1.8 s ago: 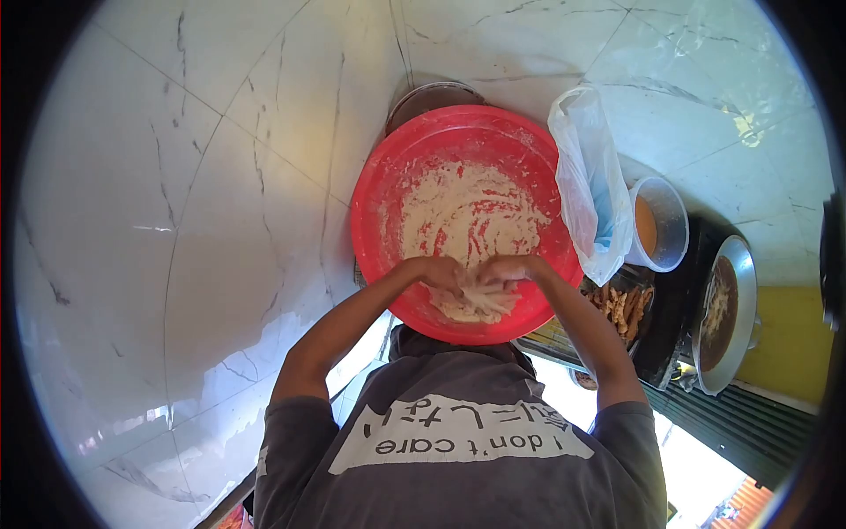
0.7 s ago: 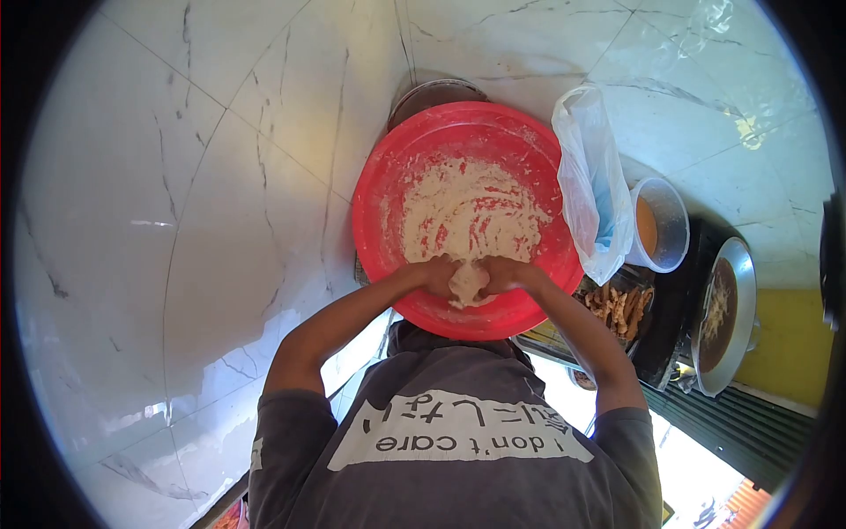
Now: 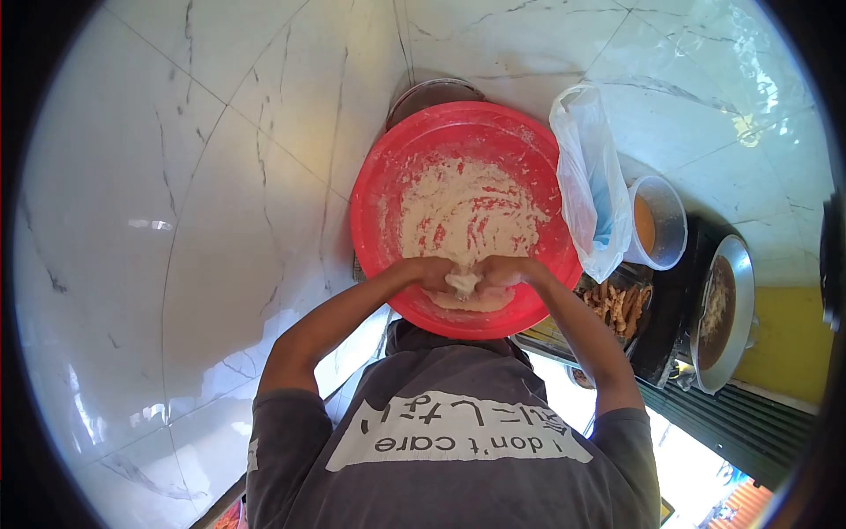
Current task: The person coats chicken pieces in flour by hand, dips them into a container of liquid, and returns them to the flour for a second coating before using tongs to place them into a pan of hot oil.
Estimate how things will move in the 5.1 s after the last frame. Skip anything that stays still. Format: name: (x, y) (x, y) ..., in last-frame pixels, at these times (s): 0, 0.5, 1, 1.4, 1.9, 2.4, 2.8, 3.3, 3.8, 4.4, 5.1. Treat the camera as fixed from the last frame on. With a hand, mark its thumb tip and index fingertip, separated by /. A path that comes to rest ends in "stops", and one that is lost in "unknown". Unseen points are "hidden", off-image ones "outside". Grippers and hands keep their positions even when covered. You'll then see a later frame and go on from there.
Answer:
left hand: (453, 305)/(455, 291) (457, 292)/(459, 267) (454, 293)/(458, 276) (453, 300)/(450, 293) (456, 314)/(454, 300) (456, 318)/(449, 289) (440, 300)/(443, 259) (452, 307)/(452, 283) (448, 301)/(448, 280) (460, 314)/(460, 301) (457, 287)/(460, 259)
right hand: (479, 298)/(477, 290) (477, 287)/(480, 282) (476, 294)/(475, 277) (480, 297)/(480, 290) (477, 310)/(475, 296) (471, 311)/(463, 284) (465, 303)/(472, 293) (471, 301)/(474, 277) (473, 305)/(474, 282) (472, 319)/(480, 304) (473, 288)/(476, 268)

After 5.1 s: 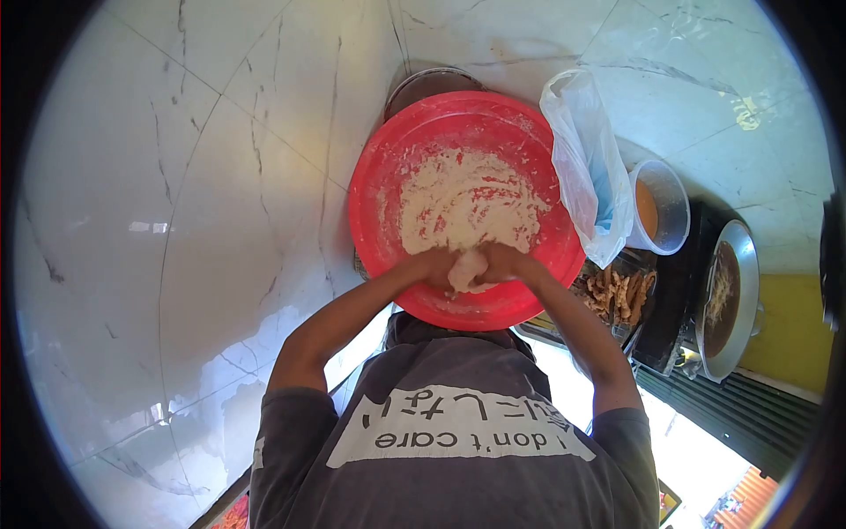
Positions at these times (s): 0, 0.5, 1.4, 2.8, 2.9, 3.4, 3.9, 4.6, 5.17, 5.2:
left hand: (459, 277)/(462, 249) (458, 269)/(445, 253) (457, 298)/(454, 281) (455, 302)/(449, 286) (459, 296)/(452, 287) (463, 304)/(457, 285) (460, 297)/(456, 271) (462, 306)/(461, 275) (459, 300)/(463, 263) (461, 301)/(463, 262)
right hand: (475, 277)/(478, 258) (479, 265)/(485, 252) (487, 286)/(490, 278) (478, 298)/(481, 283) (481, 293)/(486, 284) (478, 298)/(481, 276) (481, 296)/(484, 275) (482, 300)/(480, 278) (479, 292)/(475, 267) (480, 296)/(476, 272)

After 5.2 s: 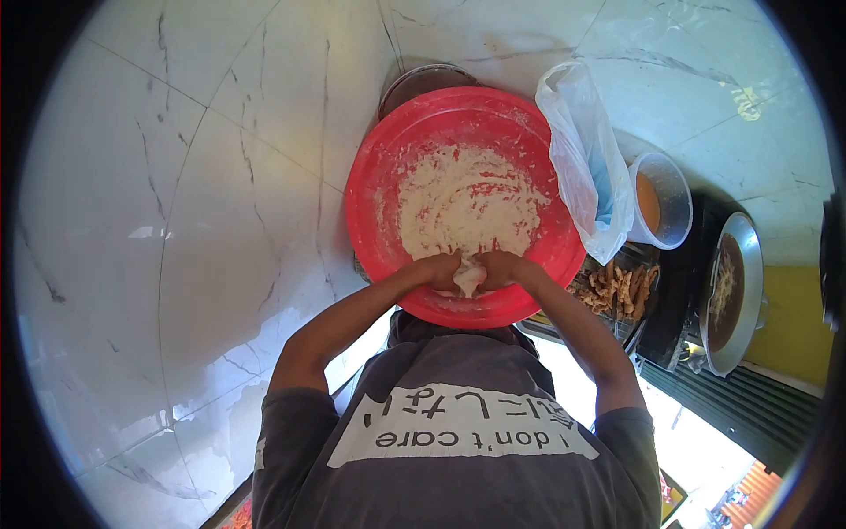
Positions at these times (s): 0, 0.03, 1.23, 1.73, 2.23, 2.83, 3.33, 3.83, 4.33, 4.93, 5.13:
floured chicken foot: hidden hidden hidden hidden hidden (509, 186) (472, 208) (429, 212) (416, 190) (446, 190) (446, 172)
floured chicken foot: hidden hidden hidden hidden hidden hidden hidden hidden (477, 205) (492, 188) (489, 179)
left hand: (459, 299)/(462, 260) (461, 299)/(462, 260) (459, 283)/(459, 250) (452, 269)/(443, 251) (455, 239)/(439, 233) (438, 213)/(433, 211) (465, 215)/(473, 203) (428, 202)/(436, 201) (420, 191)/(418, 186) (453, 194)/(440, 191) (453, 185)/(438, 175)
right hand: (479, 290)/(475, 265) (480, 294)/(475, 270) (479, 285)/(482, 271) (477, 269)/(490, 259) (480, 259)/(483, 225) (505, 200)/(507, 171) (482, 201)/(485, 185) (464, 286)/(468, 267) (480, 216)/(486, 222) (483, 196)/(488, 201) (485, 197)/(490, 194)

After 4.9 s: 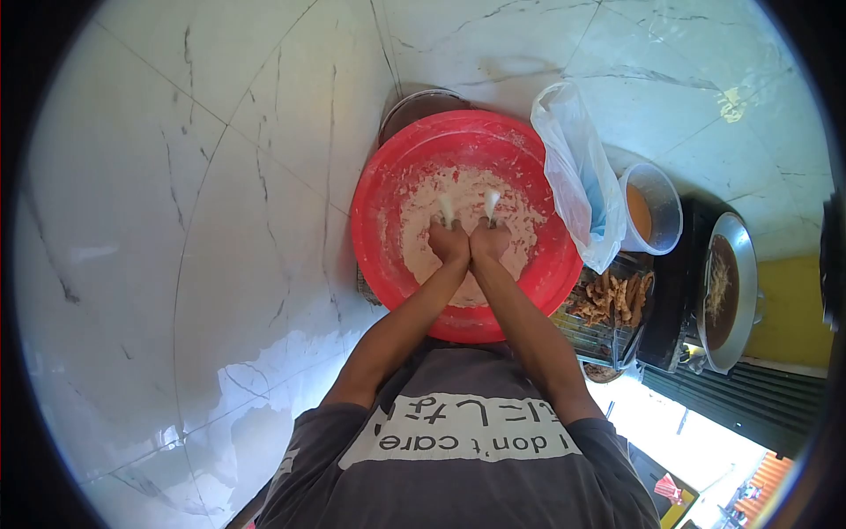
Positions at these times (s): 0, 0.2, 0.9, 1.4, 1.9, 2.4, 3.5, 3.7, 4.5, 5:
dark metal tongs: (615, 339) (615, 339) (615, 339) (615, 339) (615, 339) (615, 339) (618, 345) (641, 355) (524, 243) (673, 207)
floured chicken foot: hidden hidden (498, 266) (485, 241) (470, 225) (460, 217) (456, 219) (459, 219) (492, 207) (683, 176)
floured chicken foot: (447, 209) (447, 192) (448, 199) (448, 199) (448, 199) hidden hidden hidden hidden (436, 193)
left hand: (454, 213)/(442, 210) (454, 204)/(440, 195) (470, 293)/(476, 268) (468, 233)/(474, 228) (469, 239)/(468, 239) (462, 211)/(465, 215) (457, 212)/(455, 206) (456, 206)/(456, 201) (487, 209)/(493, 196) (449, 200)/(432, 195)
right hand: (483, 214)/(488, 219) (484, 215)/(489, 212) (500, 282)/(502, 270) (501, 242)/(500, 234) (538, 240)/(539, 224) (606, 334)/(651, 315) (614, 356)/(642, 349) (622, 349)/(648, 347) (534, 269)/(548, 244) (665, 230)/(677, 223)

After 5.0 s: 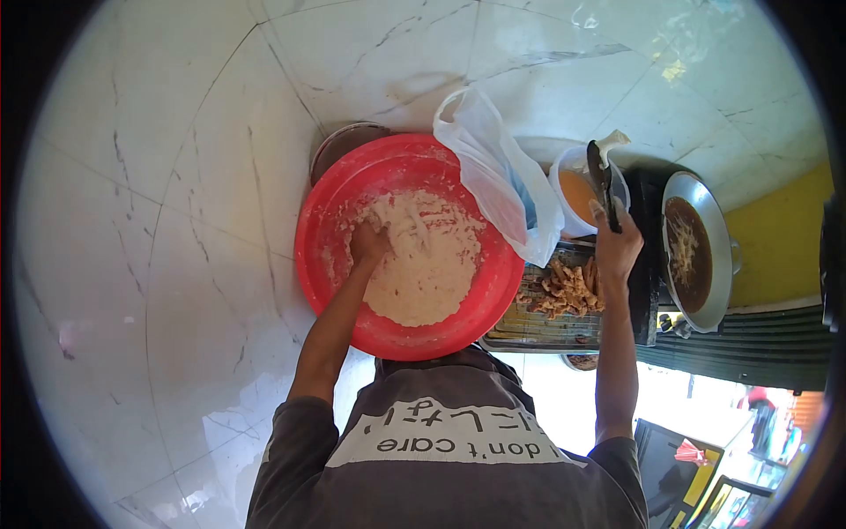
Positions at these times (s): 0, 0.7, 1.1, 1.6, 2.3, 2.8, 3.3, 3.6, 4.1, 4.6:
dark metal tongs: (603, 183) (583, 199) (584, 208) (596, 195) (582, 206) (607, 181) (595, 198) (595, 196) (595, 192) (599, 189)
floured chicken foot: (607, 148) (570, 192) (573, 188) (576, 183) (584, 171) (590, 162) (582, 179) (583, 176) (584, 171) (589, 166)
floured chicken foot: (375, 222) (398, 225) (392, 240) (389, 243) (393, 254) (392, 244) (382, 243) stops
left hand: (386, 227)/(371, 225) (392, 236)/(378, 230) (392, 236)/(394, 235) (384, 231)/(390, 234) (391, 242)/(392, 242) (391, 238)/(392, 230) (386, 240)/(378, 228) (389, 245)/(383, 227) (387, 234)/(383, 222) (385, 233)/(382, 220)
right hand: (598, 209)/(612, 197) (603, 210)/(605, 206) (596, 211)/(596, 207) (601, 210)/(616, 207) (594, 211)/(597, 205) (607, 202)/(623, 197) (600, 216)/(614, 208) unknown

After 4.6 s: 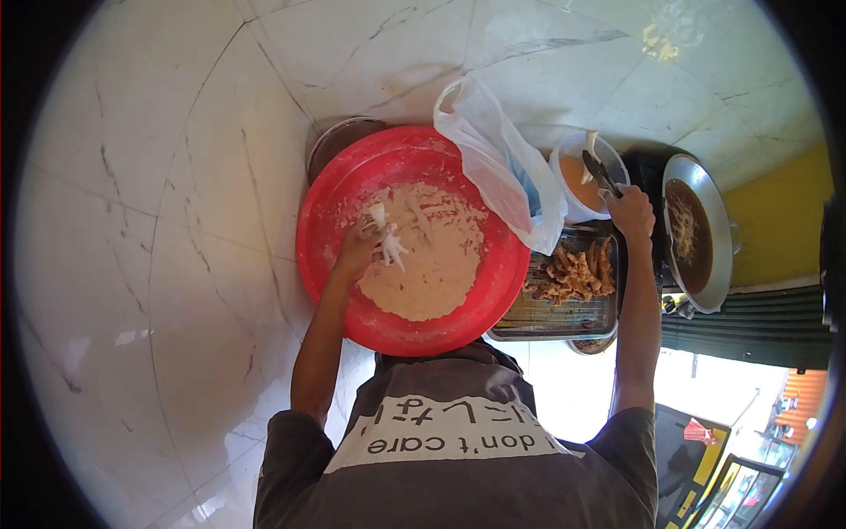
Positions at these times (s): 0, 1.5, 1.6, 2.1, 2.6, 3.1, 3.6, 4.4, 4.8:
dark metal tongs: (601, 175) (446, 246) (441, 245) (442, 240) (468, 241) (610, 159) (583, 190) (588, 182) (602, 172)
floured chicken foot: (590, 152) (417, 279) stops
floured chicken foot: (387, 237) (382, 230) (388, 230) (400, 226) (429, 220) (606, 117) (570, 176) (573, 165) (591, 148)
floured chicken foot: (422, 218) (422, 218) (422, 218) (422, 218) (417, 218) (412, 217) (408, 217) (389, 229) (389, 232)
left hand: (388, 229)/(383, 216) (369, 231)/(368, 213) (376, 231)/(376, 215) (388, 232)/(390, 211) (418, 224)/(422, 205) (418, 226)/(428, 217) (402, 227)/(402, 217) (377, 219)/(386, 216) (392, 233)/(379, 219)
right hand: (606, 197)/(622, 190) (463, 265)/(472, 248) (457, 266)/(465, 243) (463, 258)/(468, 243) (488, 257)/(501, 247) (609, 179)/(618, 173) (600, 196)/(602, 190) (601, 198)/(614, 191) (608, 193)/(625, 185)

